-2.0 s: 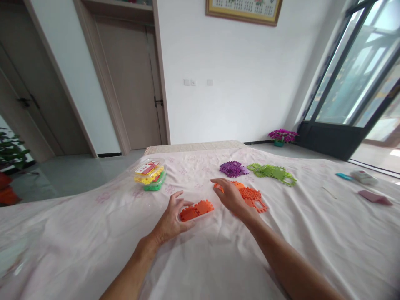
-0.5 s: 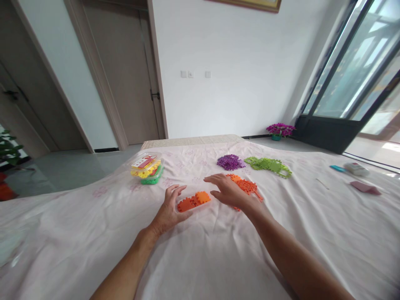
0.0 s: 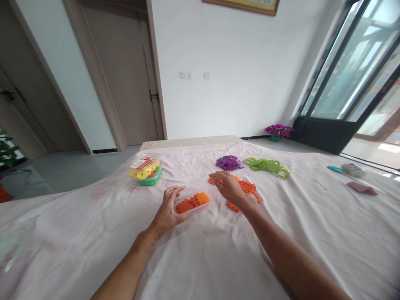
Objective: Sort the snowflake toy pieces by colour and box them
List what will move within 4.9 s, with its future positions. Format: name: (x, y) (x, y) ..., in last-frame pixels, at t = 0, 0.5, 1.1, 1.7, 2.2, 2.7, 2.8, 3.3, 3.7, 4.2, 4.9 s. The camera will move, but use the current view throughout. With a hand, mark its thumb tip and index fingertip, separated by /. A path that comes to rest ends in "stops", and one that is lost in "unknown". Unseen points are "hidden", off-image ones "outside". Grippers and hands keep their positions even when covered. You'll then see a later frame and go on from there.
orange lattice snowflake piece: (213, 181) (214, 183) (218, 185) (216, 178) (187, 203) (187, 203) (187, 203) (187, 203) (187, 203) hidden hidden
orange square snowflake piece: hidden hidden hidden hidden (240, 197) (242, 196) (242, 194) (238, 194) (217, 182) (203, 195) (203, 195)
left hand: (189, 212)/(184, 189) (188, 211)/(183, 189) (187, 212)/(183, 189) (188, 212)/(183, 188) (193, 215)/(186, 189) (189, 210)/(185, 198) stops
right hand: (214, 181)/(209, 181) (217, 189)/(215, 187) (215, 190)/(214, 190) (216, 184)/(216, 175) (196, 203)/(190, 187) (239, 196)/(234, 188) (247, 203)/(240, 195) (242, 203)/(237, 194) (216, 192)/(211, 178) (203, 200)/(197, 198) (241, 191)/(238, 182)

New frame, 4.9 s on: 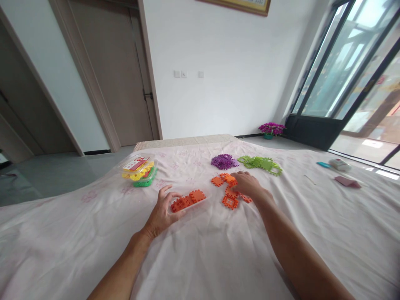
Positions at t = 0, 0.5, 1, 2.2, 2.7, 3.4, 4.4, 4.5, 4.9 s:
orange lattice snowflake piece: (238, 188) (235, 187) (197, 188) (180, 199) stops
orange square snowflake piece: hidden hidden hidden (227, 193) (224, 186) (212, 197) (197, 196) (196, 193) (196, 193)
left hand: (183, 211)/(181, 198) (183, 211)/(181, 197) (184, 210)/(178, 187) (183, 209)/(180, 196) (183, 210)/(180, 196) (182, 207)/(176, 188) (184, 209)/(177, 187) (184, 209)/(177, 187) (182, 207)/(174, 186)
right hand: (235, 188)/(232, 180) (235, 181)/(234, 183) (201, 185)/(199, 182) (225, 188)/(222, 183) (228, 192)/(224, 183) (214, 205)/(210, 194) (202, 194)/(195, 195) (201, 195)/(197, 200) (229, 188)/(225, 182)

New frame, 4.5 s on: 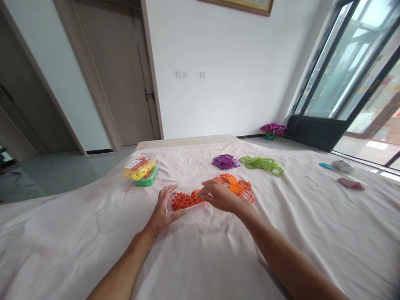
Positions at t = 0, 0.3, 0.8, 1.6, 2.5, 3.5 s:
orange frame snowflake piece: (248, 196) (248, 196) (247, 200) (192, 193) (180, 197) (180, 197)
orange frame snowflake piece: (231, 203) (231, 203) (231, 203) hidden (228, 201) (220, 198)
right hand: (202, 195)/(197, 199) (230, 189)/(226, 182) (249, 203)/(244, 194) (198, 201)/(189, 186) (233, 212)/(225, 198) (223, 199)/(214, 189)

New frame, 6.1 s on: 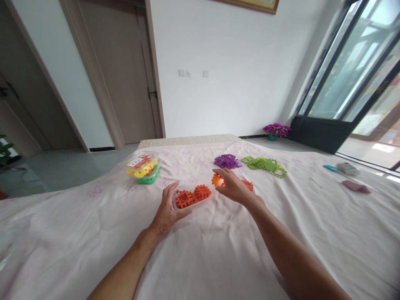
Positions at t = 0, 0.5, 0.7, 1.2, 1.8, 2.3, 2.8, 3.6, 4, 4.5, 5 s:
clear plastic box: (193, 197) (193, 201) (196, 200) (193, 198) (196, 201) (198, 206) (200, 206) (195, 198) (196, 200) (200, 204) (200, 203)
light orange solid snowflake piece: (217, 180) (189, 202) stops
orange square snowflake piece: hidden (234, 189) (233, 189) (232, 189) (220, 173) (201, 193) (194, 191) (194, 191) (194, 191) hidden hidden
light orange solid snowflake piece: (232, 178) (232, 178) (232, 178) (232, 178) (232, 178) (232, 178) (232, 178) (233, 179) (213, 176) (203, 186) (202, 192)
left hand: (190, 208)/(179, 183) (193, 211)/(183, 184) (193, 212)/(190, 197) (188, 207)/(185, 195) (192, 212)/(188, 198) (196, 217)/(194, 200) (196, 217)/(193, 200) (190, 208)/(184, 190) (192, 211)/(185, 188) (195, 216)/(191, 191) (195, 216)/(192, 192)
right hand: (220, 188)/(213, 172) (197, 197)/(190, 183) (217, 181)/(211, 173) (233, 194)/(233, 188) (226, 174)/(220, 170) (205, 189)/(198, 188) (209, 188)/(200, 190) (235, 179)/(235, 174) (218, 174)/(215, 172) (206, 183)/(203, 185) (208, 186)/(202, 187)

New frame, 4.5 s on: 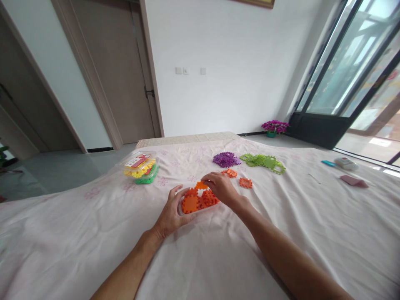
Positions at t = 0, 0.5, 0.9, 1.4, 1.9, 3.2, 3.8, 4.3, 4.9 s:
clear plastic box: (199, 203) (199, 202) (198, 201) (193, 196) (194, 196) (194, 196) (197, 198) stops
orange lattice snowflake piece: (230, 173) (230, 173) (230, 173) (229, 174) (227, 177) (184, 198) stops
orange square snowflake piece: (218, 179) (218, 179) (218, 179) (218, 179) (218, 179) (218, 179) (221, 184) (209, 174) (200, 187)
left hand: (194, 215)/(189, 190) (194, 215)/(190, 191) (193, 212)/(187, 190) (189, 205)/(181, 186) (189, 207)/(181, 186) (190, 208)/(187, 194) (190, 210)/(188, 195) (192, 211)/(188, 195) (194, 214)/(190, 196)
right hand: (205, 182)/(201, 183) (207, 184)/(201, 186) (215, 177)/(207, 176) (232, 180)/(230, 173) (230, 180)/(231, 178) (226, 177)/(222, 174) (219, 187)/(219, 184) (215, 172)/(213, 172) (207, 182)/(201, 184)

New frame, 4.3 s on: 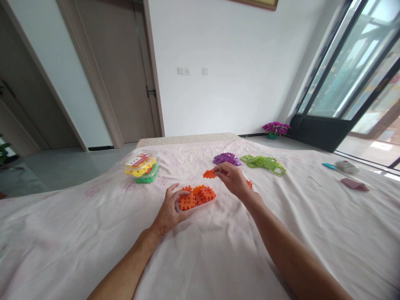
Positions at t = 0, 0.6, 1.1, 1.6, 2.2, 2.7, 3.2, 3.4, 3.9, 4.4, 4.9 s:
orange square snowflake piece: (210, 174) (201, 187) (196, 184) (196, 184) (196, 184) (196, 184) (196, 184) (196, 184) hidden hidden hidden
orange lattice snowflake piece: (249, 184) (249, 184) (249, 184) (242, 183) (211, 185) (205, 191) (205, 191) (205, 191) hidden hidden hidden
orange frame snowflake piece: hidden (227, 177) (227, 177) (227, 177) hidden hidden (225, 179) (224, 179) (198, 184) (197, 193) (197, 193)
left hand: (192, 211)/(189, 195) (194, 214)/(191, 196) (191, 210)/(186, 192) (189, 207)/(184, 189) (192, 207)/(184, 188) (190, 207)/(182, 187) (189, 207)/(180, 183) (190, 207)/(178, 181) (191, 206)/(177, 181) (188, 209)/(175, 181) (138, 212)/(128, 191)
right hand: (216, 172)/(214, 172) (207, 183)/(201, 184) (222, 174)/(216, 171) (244, 187)/(242, 183) (212, 190)/(205, 181) (212, 185)/(205, 183) (226, 183)/(225, 177) (226, 181)/(226, 180) (202, 186)/(201, 173) (199, 186)/(194, 180) (214, 183)/(210, 180)

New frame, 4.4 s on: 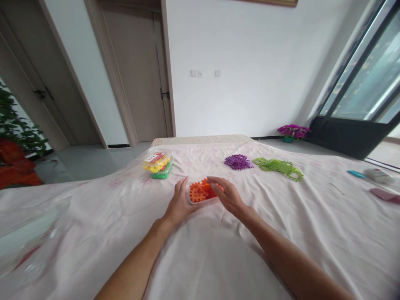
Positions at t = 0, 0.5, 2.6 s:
left hand: (201, 205)/(189, 178) (154, 205)/(145, 185) (190, 177)/(187, 184)
right hand: (212, 184)/(207, 178) (226, 183)/(222, 180) (226, 184)/(221, 177)

